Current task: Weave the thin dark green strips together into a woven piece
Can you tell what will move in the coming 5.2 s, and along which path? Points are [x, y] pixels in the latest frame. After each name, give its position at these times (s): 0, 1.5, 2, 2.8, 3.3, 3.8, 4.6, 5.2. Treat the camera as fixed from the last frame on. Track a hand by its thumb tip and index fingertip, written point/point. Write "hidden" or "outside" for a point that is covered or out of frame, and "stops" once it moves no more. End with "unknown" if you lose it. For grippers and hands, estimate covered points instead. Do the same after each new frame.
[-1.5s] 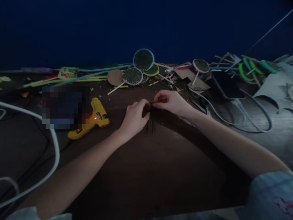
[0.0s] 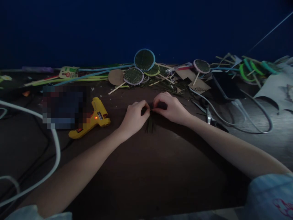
right hand: [153, 109]/[156, 109] [154, 113]/[155, 109] [154, 113]/[154, 109] [154, 113]/[155, 109] [156, 111]/[155, 110] [160, 110]/[156, 112] [159, 110]/[156, 112] [163, 103]/[159, 104]

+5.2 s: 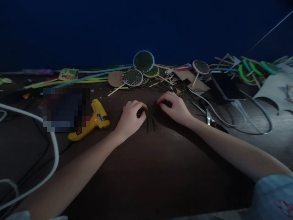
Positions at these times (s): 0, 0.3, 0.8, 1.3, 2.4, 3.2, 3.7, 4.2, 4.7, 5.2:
thin dark green strip: hidden hidden [167, 93] [162, 92] [148, 112] [153, 113] [156, 110] [155, 111] [158, 122] [155, 130]
left hand: [142, 112]/[147, 112] [143, 115]/[151, 117] [140, 114]/[149, 116] [138, 113]/[147, 113] [143, 113]/[143, 116] [139, 120]/[138, 117] [149, 139]/[144, 125] [147, 136]/[144, 125] [145, 134]/[143, 124] [145, 134]/[142, 124]
right hand: [163, 104]/[159, 105] [177, 94]/[172, 90] [170, 94]/[172, 95] [171, 93]/[164, 92] [152, 113]/[153, 114] [162, 110]/[163, 111] [162, 108]/[164, 109] [162, 108]/[165, 109] [166, 118]/[169, 119] [165, 125]/[168, 125]

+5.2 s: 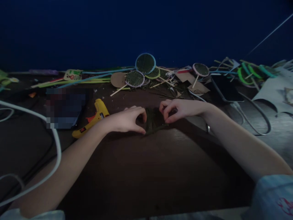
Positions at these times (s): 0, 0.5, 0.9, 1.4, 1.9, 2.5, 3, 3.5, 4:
thin dark green strip: [156, 129] [155, 126] [153, 127] [152, 124] hidden hidden hidden hidden hidden
left hand: [146, 132]/[143, 123] [146, 132]/[143, 123] [147, 130]/[143, 122] [144, 123]/[144, 117] [141, 119]/[143, 116] [142, 117]/[148, 116] [147, 120]/[149, 119] [148, 120]/[148, 121] [146, 121]/[146, 121]
right hand: [165, 124]/[168, 125] [164, 124]/[169, 124] [158, 124]/[162, 125] [156, 122]/[159, 123] [153, 118]/[157, 119] [153, 119]/[156, 120] [151, 116]/[156, 117] [154, 118]/[155, 119] [153, 132]/[153, 129]

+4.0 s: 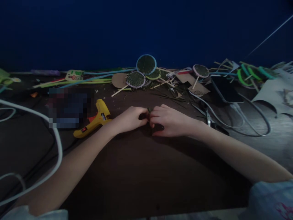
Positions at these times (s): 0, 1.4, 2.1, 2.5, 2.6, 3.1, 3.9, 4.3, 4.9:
left hand: [146, 121]/[147, 121] [151, 122]/[152, 121] [143, 121]/[147, 120] [147, 117]/[148, 118] [148, 118]/[148, 118] [151, 122]/[148, 118] [151, 122]/[150, 116] stops
right hand: [154, 133]/[154, 129] [156, 106]/[155, 110] [152, 119]/[153, 126] [154, 120]/[154, 116] [154, 121]/[154, 117] [153, 121]/[154, 117] [158, 115]/[155, 118] stops

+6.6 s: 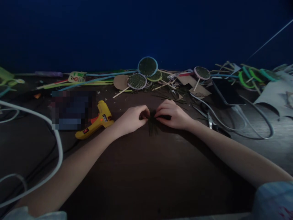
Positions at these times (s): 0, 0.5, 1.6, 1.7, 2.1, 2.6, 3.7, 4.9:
right hand: [157, 118]/[156, 119] [155, 119]/[155, 120] [156, 120]/[156, 121] [156, 121]/[156, 120] [156, 120]/[157, 120] [155, 119]/[157, 119] [152, 122]/[156, 119] [152, 122]/[156, 116]

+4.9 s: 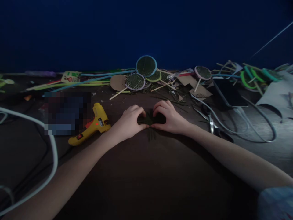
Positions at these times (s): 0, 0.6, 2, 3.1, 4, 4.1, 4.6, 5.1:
woven piece of dark green strips: [150, 123] [150, 123] [150, 123] [151, 123] [157, 122] [160, 122] [151, 118] [151, 122]
left hand: [147, 125]/[144, 119] [147, 125]/[144, 118] [147, 125]/[145, 118] [147, 125]/[147, 118] [141, 126]/[155, 133] [145, 129]/[161, 130] [138, 116]/[147, 111] [139, 116]/[145, 116]
right hand: [152, 126]/[155, 119] [152, 125]/[155, 118] [152, 125]/[155, 118] [152, 126]/[154, 118] [171, 107]/[164, 107] [172, 107]/[166, 106] [172, 106]/[166, 105] [169, 108]/[164, 107]

